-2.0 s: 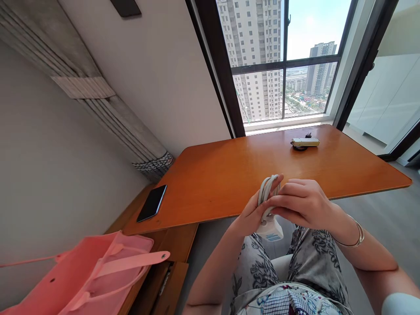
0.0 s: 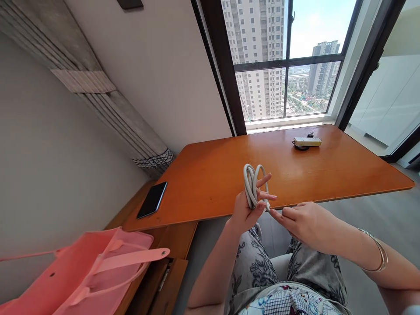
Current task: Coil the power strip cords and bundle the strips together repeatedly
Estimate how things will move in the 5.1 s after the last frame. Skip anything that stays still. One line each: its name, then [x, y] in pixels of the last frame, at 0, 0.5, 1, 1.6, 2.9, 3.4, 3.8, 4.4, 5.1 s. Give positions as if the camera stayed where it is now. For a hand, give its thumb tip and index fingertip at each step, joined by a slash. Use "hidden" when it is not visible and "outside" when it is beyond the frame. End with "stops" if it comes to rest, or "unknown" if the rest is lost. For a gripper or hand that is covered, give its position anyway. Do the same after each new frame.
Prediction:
white power strip with blue sockets: [255, 197] [272, 240] [275, 256] [274, 250] [274, 243] [275, 244] [276, 240] [265, 226] [274, 211]
left hand: [263, 205]/[266, 201] [256, 205]/[272, 218] [260, 194]/[264, 206] [258, 188]/[268, 203] [252, 196]/[259, 211] [254, 197]/[264, 212] [250, 190]/[252, 206] [265, 193]/[266, 194] [248, 175]/[249, 186]
right hand: [288, 220]/[271, 211] [270, 205]/[270, 196] [274, 182]/[269, 165] [281, 176]/[278, 168] [270, 195]/[273, 186] [270, 196]/[270, 195] [278, 185]/[270, 181] [276, 182]/[274, 182] [275, 228]/[271, 208]

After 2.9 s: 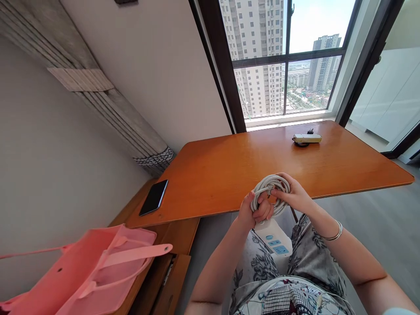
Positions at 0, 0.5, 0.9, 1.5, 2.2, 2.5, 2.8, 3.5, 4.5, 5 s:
white power strip with blue sockets: [274, 238] [274, 239] [275, 235] [264, 222] [273, 207] [280, 199] [284, 186] [288, 188] [288, 187] [321, 160]
left hand: [251, 192]/[258, 207] [253, 194]/[264, 208] [249, 186]/[251, 202] [264, 190]/[265, 190] [247, 172]/[248, 183] [253, 177]/[252, 186] [263, 185]/[263, 191] [259, 177]/[271, 188] [271, 180]/[270, 180] [273, 179]/[271, 175]
right hand: [269, 192]/[272, 183] [269, 192]/[270, 192] [277, 181]/[270, 178] [275, 178]/[273, 178] [274, 223]/[270, 205] [286, 207]/[282, 189] [290, 175]/[282, 174] [285, 188]/[283, 187] [285, 182]/[287, 180] [316, 156]/[322, 155]

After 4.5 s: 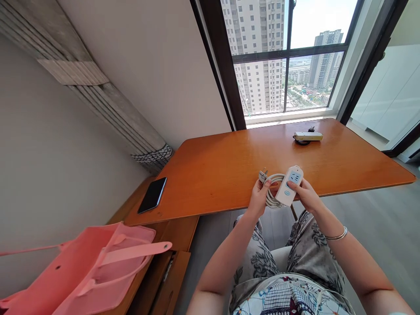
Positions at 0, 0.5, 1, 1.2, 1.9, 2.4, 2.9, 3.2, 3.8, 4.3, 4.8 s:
white power strip with blue sockets: [289, 186] [322, 158] [332, 159] [335, 160] stops
left hand: [272, 178]/[270, 178] [274, 177]/[271, 173] [275, 179]/[273, 178] [274, 179]/[273, 179] [273, 180]/[272, 180] [273, 180]/[271, 179] [263, 181]/[259, 173] [265, 183]/[259, 172] [263, 184]/[259, 172] [263, 185]/[259, 177] [263, 185]/[260, 177]
right hand: [286, 181]/[288, 179] [317, 154]/[323, 154] unknown

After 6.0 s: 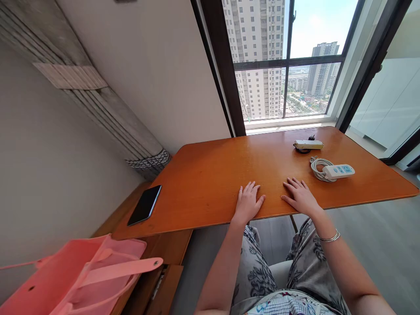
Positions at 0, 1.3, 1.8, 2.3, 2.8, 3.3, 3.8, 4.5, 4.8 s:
white power strip with blue sockets: [339, 171] [339, 171] [337, 169] [328, 165] [306, 174] [287, 182] [281, 187] [285, 185] [291, 183]
left hand: [263, 195]/[260, 186] [263, 195]/[261, 186] [264, 195]/[261, 186] [264, 195]/[261, 186] [263, 195]/[261, 187] [264, 193]/[261, 189] [262, 196]/[256, 180] [241, 186]/[239, 181] [238, 183]/[244, 185]

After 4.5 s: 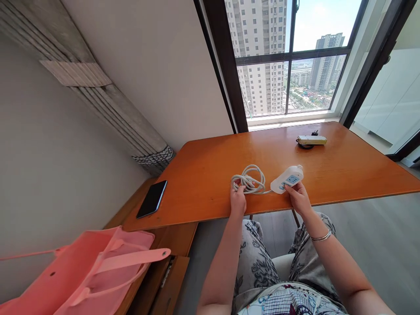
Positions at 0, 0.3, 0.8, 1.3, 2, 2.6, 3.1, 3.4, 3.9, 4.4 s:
white power strip with blue sockets: [287, 179] [294, 177] [317, 172] [369, 170] [364, 169] [361, 170] stops
left hand: [244, 181]/[242, 176] [240, 178]/[247, 180] [238, 177]/[248, 180] [211, 172]/[211, 174] [230, 168]/[226, 162] [247, 169]/[251, 163] [244, 170]/[247, 169] [228, 169]/[232, 172] [207, 158]/[206, 158] [201, 162]/[202, 159]
right hand: [285, 185]/[287, 180] [291, 182]/[293, 177] [314, 174]/[318, 169] [359, 168]/[367, 166] [357, 166]/[362, 168] stops

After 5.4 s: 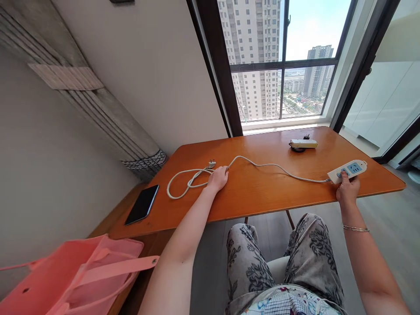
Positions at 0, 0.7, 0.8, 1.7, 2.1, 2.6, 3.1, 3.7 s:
white power strip with blue sockets: [346, 171] [359, 164] [359, 165] [355, 166] stops
cream power strip with black cord: [303, 144] [303, 144] [303, 144] [303, 144] [304, 144] [305, 146] [290, 150] [283, 158]
left hand: [227, 172]/[229, 169] [221, 173]/[221, 177] [222, 174]/[223, 177] [251, 177]/[254, 171] [251, 177]/[254, 171] [251, 177]/[254, 172] [251, 177]/[254, 171] [258, 179]/[258, 168]
right hand: [343, 169]/[347, 170] [355, 164]/[378, 163] [356, 163]/[377, 163] [301, 152]/[304, 147] [293, 151]/[297, 140] [297, 154]/[297, 144] [288, 157]/[292, 146] [276, 165]/[286, 146]

